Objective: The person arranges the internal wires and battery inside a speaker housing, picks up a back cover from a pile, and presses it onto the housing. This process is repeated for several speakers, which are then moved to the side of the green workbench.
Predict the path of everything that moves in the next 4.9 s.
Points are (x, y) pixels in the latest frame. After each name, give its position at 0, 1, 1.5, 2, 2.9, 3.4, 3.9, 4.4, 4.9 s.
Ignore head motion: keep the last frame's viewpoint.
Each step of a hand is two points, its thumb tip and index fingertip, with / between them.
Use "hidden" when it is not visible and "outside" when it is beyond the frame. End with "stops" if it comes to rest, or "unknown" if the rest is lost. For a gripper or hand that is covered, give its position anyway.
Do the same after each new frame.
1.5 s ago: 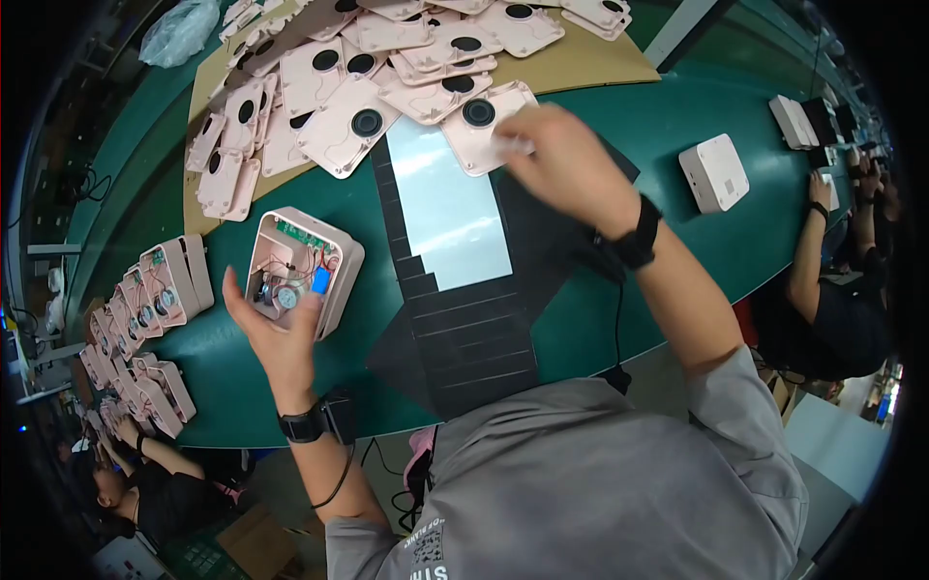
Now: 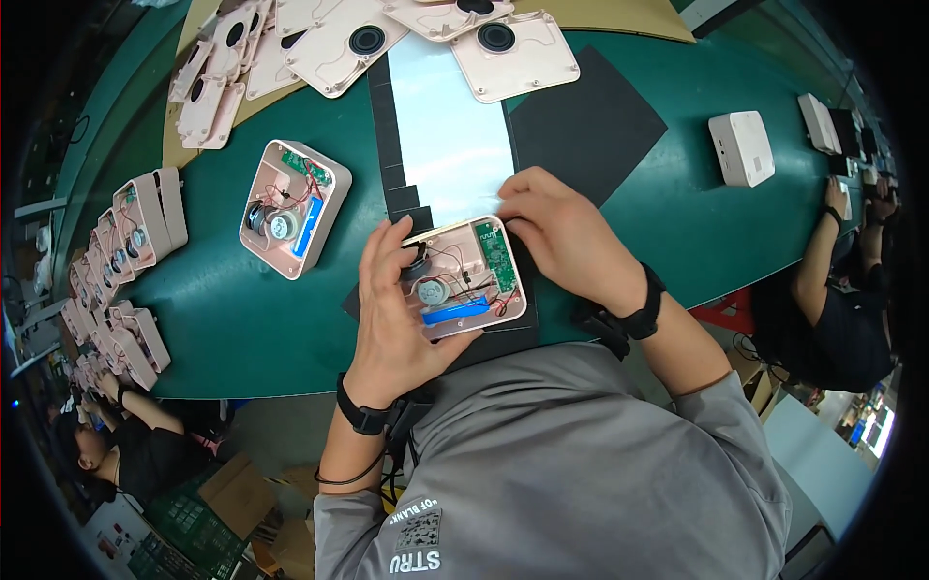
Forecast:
pink speaker housing with battery and wires: (462, 278) (460, 279) (460, 278) (472, 273) (478, 254) (474, 259) (467, 264) (475, 265) (491, 260)
pink back cover with black disc: (515, 57) (515, 57) (515, 57) (515, 57) (515, 57) (515, 57) (515, 57) (521, 56) (678, 162)
left hand: (472, 324)/(418, 245) (464, 284)/(438, 235) (461, 283)/(433, 241) (461, 284)/(450, 253) (453, 287)/(423, 237) (456, 283)/(427, 234) (453, 286)/(429, 238) (459, 282)/(422, 230) (468, 286)/(413, 226)
right hand: (515, 231)/(502, 213) (506, 307)/(502, 286) (493, 274)/(488, 253) (526, 295)/(528, 275) (504, 296)/(513, 271) (507, 276)/(513, 264) (505, 264)/(503, 241) (483, 77)/(510, 29) (709, 172)/(723, 140)

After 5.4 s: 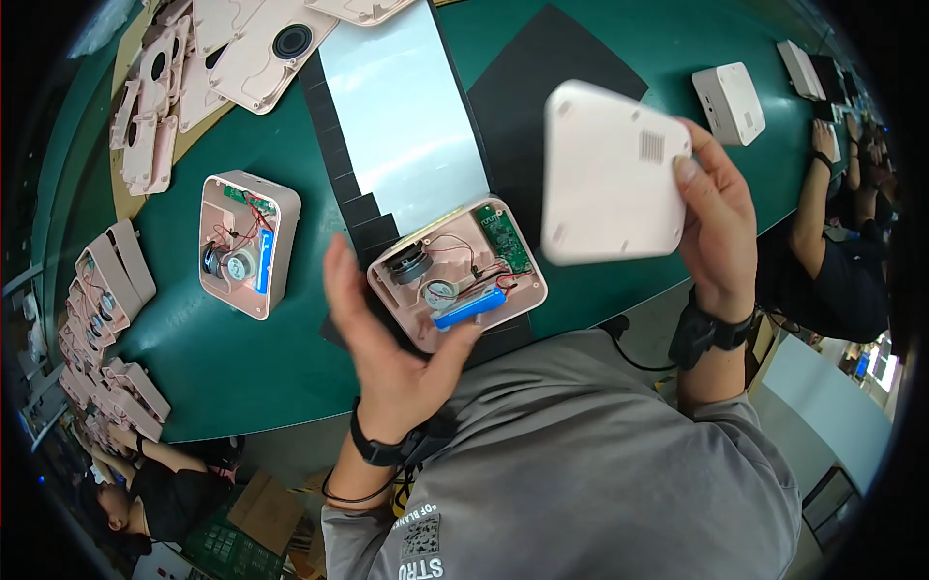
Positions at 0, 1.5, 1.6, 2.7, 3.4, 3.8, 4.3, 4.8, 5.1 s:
pink speaker housing with battery and wires: (456, 275) (448, 251) (450, 248) (619, 159) (745, 66) stops
pink speaker housing with battery and wires: (247, 244) (247, 244) (247, 244) (247, 244) (255, 227) (367, 273) (426, 274) (450, 265) (456, 259)
pink back cover with black disc: (615, 174) (461, 261) (461, 258) (627, 169) (757, 64) stops
left hand: (458, 310)/(365, 251) (443, 303)/(413, 256) (460, 313)/(429, 254) (524, 295)/(492, 216) (294, 270)/(182, 250) (394, 314)/(258, 267) (435, 317)/(361, 245) (469, 307)/(398, 229) (460, 290)/(403, 221)
right hand: (683, 156)/(659, 119) (501, 220)/(504, 187) (500, 222)/(505, 188) (657, 174)/(636, 185) (685, 98)/(664, 100) (488, 235)/(476, 216) (490, 221)/(486, 214) (484, 287)/(478, 269) (500, 317)/(490, 300)

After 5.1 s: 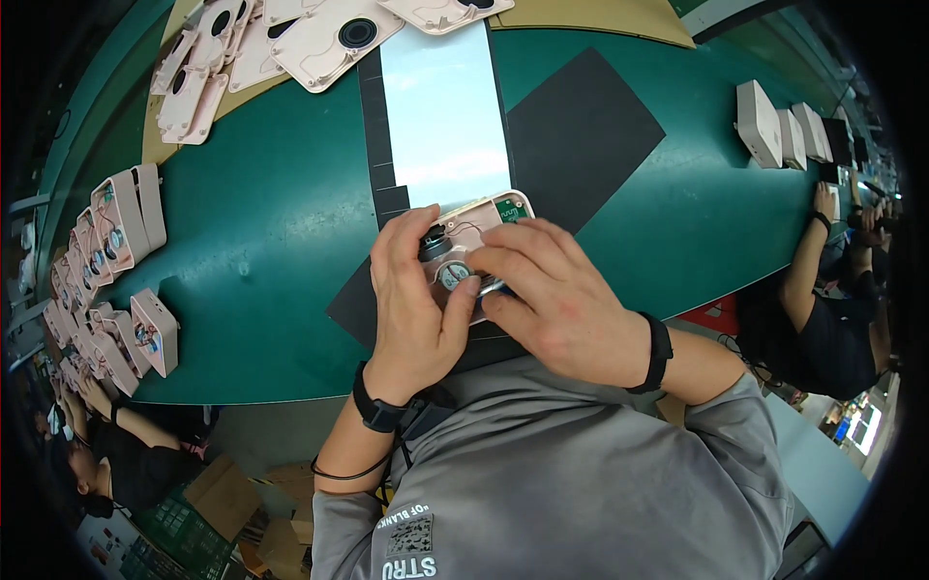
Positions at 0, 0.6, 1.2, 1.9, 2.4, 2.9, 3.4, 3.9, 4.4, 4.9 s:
pink back cover with black disc: (447, 12) (447, 12) (447, 12) (447, 12) (447, 12) (447, 12) (447, 12) (451, 1) (646, 190) (512, 319)
left hand: (471, 290)/(433, 214) (470, 277)/(447, 225) (468, 276)/(469, 239) (472, 277)/(495, 255) (471, 273)/(493, 249) (470, 277)/(494, 253) (468, 282)/(493, 259) (471, 276)/(463, 224) (476, 283)/(447, 222) (472, 366)/(456, 346)
right hand: (506, 318)/(500, 299) (507, 271)/(499, 250) (540, 275)/(535, 252) (538, 273)/(531, 255) (530, 281)/(522, 255) (539, 297)/(524, 262) (513, 317)/(515, 266) (470, 11)/outside (669, 182)/(666, 154) (539, 290)/(529, 270)

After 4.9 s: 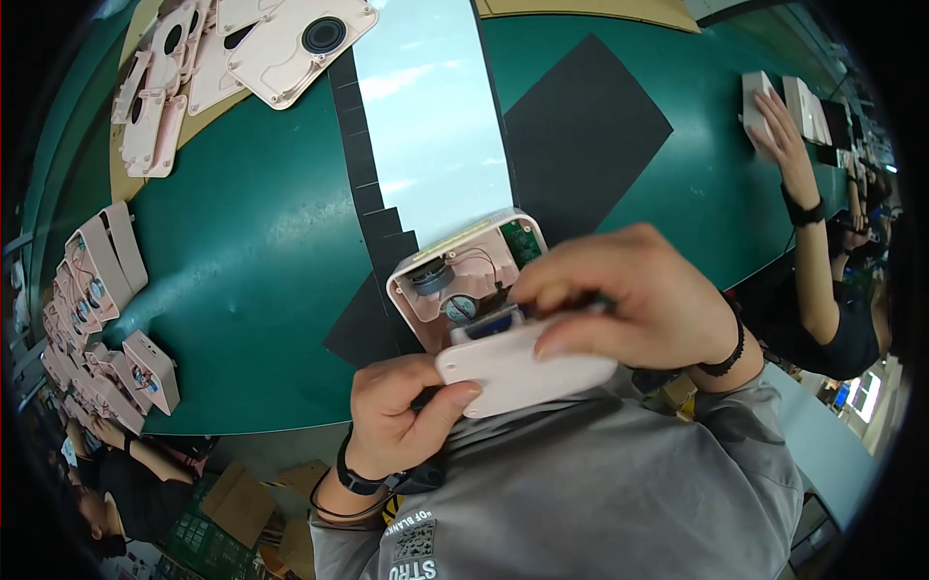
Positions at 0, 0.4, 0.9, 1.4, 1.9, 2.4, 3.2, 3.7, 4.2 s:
pink speaker housing with battery and wires: (467, 281) (467, 281) (471, 273) (482, 277) (488, 283) (699, 140) (790, 135) stops
pink speaker housing with battery and wires: (149, 373) (149, 373) (149, 373) (149, 373) (149, 373) (152, 364) (333, 295) (444, 314) (454, 309)
pink back cover with black disc: (525, 365) (482, 305) (467, 281) (489, 282) (488, 296) (711, 141) (800, 135) stops
left hand: (481, 395)/(463, 376) (420, 341)/(420, 352) (409, 310)/(411, 328) (507, 345)/(495, 265) (524, 341)/(501, 247) (172, 382)/(151, 391) (340, 355)/(319, 360) (434, 368)/(433, 363) (461, 347)/(396, 291)
right hand: (550, 324)/(538, 301) (546, 261)/(531, 234) (535, 244)/(523, 213) (522, 232)/(532, 209) (514, 232)/(536, 239) (744, 156)/(712, 169) (504, 246)/(505, 240) (501, 85)/(511, 72) outside

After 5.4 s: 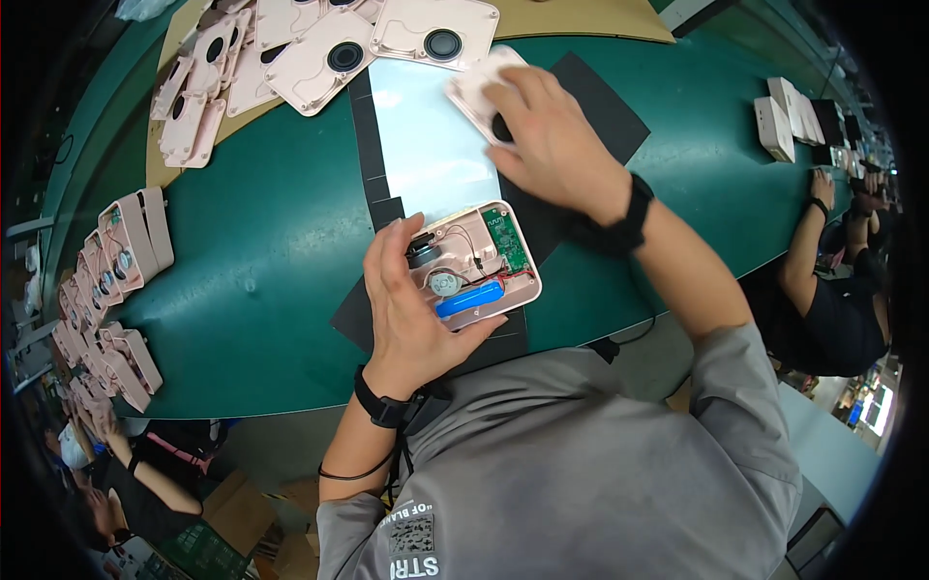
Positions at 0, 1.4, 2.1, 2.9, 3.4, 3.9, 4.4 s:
pink speaker housing with battery and wires: (467, 268) (467, 274) (475, 263) (479, 263) (476, 263) (463, 252) (448, 231)
pink back cover with black disc: (496, 99) (560, 157) (560, 157) (553, 162) (607, 181) (500, 315) (459, 262)
left hand: (493, 314)/(408, 218) (464, 283)/(435, 228) (463, 283)/(484, 258) (460, 281)/(440, 225) (469, 294)/(412, 225) (447, 359)/(434, 350) (405, 293)/(405, 307)
right hand: (502, 141)/(495, 91) (494, 274)/(491, 254) (515, 280)/(513, 265) (563, 180)/(568, 166) (608, 180)/(611, 178) (570, 304)/(545, 304) (525, 239)/(515, 216)

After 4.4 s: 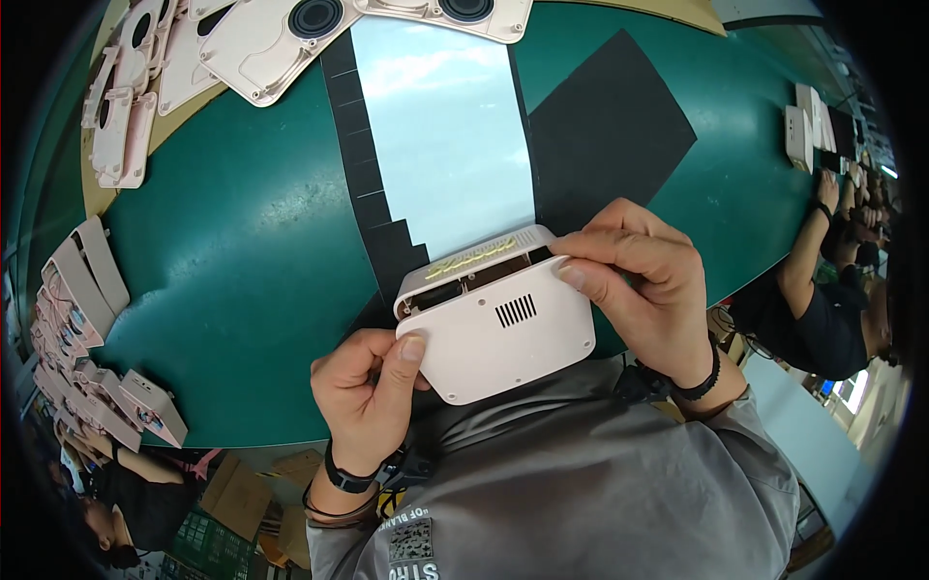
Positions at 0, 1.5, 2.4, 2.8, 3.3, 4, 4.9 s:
pink speaker housing with battery and wires: (479, 287) (493, 297) (558, 242) (756, 137) (780, 125) stops
pink speaker housing with battery and wires: (152, 407) (152, 407) (152, 407) (151, 388) (180, 367) (495, 310) (499, 312)
pink back cover with black disc: (496, 331) (503, 311) (568, 255) (771, 143) (794, 128) stops
pink back cover with black disc: (447, 13) (447, 13) (447, 13) (447, 13) outside (624, 137) (624, 137)
left hand: (414, 340)/(413, 350) (516, 363)/(500, 273) (380, 321)/(263, 299) (179, 401)/(157, 413) (224, 389)/(206, 400) (499, 359)/(490, 339) (482, 309)/(442, 259)
right hand: (563, 277)/(553, 250) (509, 277)/(543, 263) (605, 237)/(591, 212) (764, 159)/(732, 159) (470, 26)/outside (562, 268)/(589, 212) (524, 343)/(522, 322)

